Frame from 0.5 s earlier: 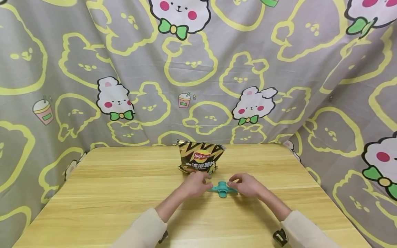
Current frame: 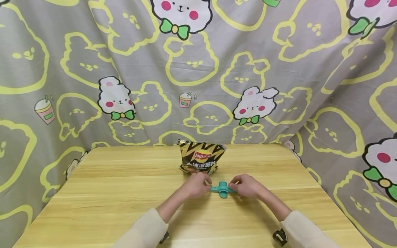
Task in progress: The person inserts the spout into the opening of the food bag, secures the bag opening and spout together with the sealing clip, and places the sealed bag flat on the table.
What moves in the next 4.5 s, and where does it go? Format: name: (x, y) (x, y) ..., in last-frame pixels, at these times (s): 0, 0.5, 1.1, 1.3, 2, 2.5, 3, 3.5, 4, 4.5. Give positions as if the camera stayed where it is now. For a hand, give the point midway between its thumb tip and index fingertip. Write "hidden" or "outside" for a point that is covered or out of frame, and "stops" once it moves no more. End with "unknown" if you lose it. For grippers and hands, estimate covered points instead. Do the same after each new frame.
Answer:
right hand: (230, 188) (230, 189) (231, 191) (231, 190) (231, 189) (226, 184) (217, 182) stops

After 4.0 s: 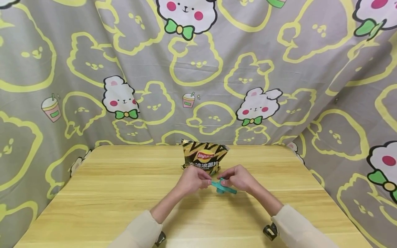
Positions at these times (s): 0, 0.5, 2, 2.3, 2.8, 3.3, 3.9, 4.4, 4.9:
teal hinged sealing clip: (222, 187) (222, 188) (224, 187) (223, 188) (221, 190) (228, 198) (229, 194) stops
left hand: (211, 184) (212, 184) (210, 182) (209, 183) (209, 184) (210, 185) (206, 193) (204, 193) (205, 183)

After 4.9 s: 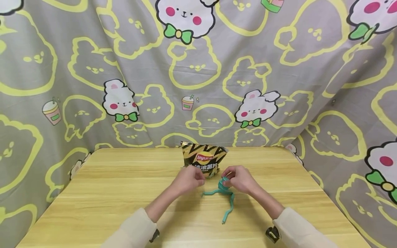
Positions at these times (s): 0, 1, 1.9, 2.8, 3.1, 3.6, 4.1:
teal plastic spout: (224, 184) (223, 183) (228, 169) (229, 147) (227, 147) stops
left hand: (204, 184) (211, 141) (207, 146) (207, 147) (205, 146) stops
right hand: (223, 182) (222, 181) (228, 167) (230, 147) (228, 148) stops

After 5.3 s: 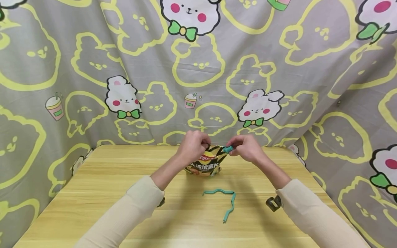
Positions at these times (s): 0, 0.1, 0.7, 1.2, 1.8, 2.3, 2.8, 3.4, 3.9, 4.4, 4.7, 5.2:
teal hinged sealing clip: (231, 193) (231, 193) (231, 193) (231, 193) (231, 193) (231, 193) (231, 193) (229, 196) (224, 199) (227, 190) (230, 178) (239, 165)
right hand: (229, 151) (229, 152) (227, 149) (228, 149) (232, 151) (232, 167) (232, 192) (235, 201) (235, 200) (239, 190) (242, 181) (252, 169)

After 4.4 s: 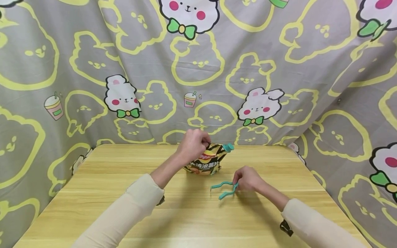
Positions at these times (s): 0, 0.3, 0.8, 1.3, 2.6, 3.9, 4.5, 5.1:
teal hinged sealing clip: (226, 189) (229, 177) (239, 164) (241, 157) (225, 151) (223, 148) stops
right hand: (239, 189) (242, 180) (251, 168) (253, 163) (236, 158) (233, 156) stops

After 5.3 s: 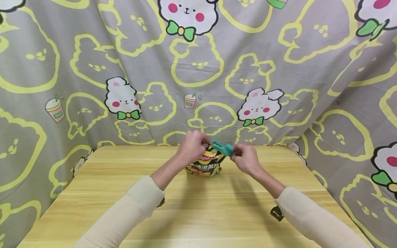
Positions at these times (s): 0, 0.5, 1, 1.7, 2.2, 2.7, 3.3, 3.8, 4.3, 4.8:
left hand: (208, 144) (210, 144) (220, 146) stops
right hand: (232, 156) (231, 156) (231, 155) (230, 156) (231, 156) (224, 156) (222, 153) stops

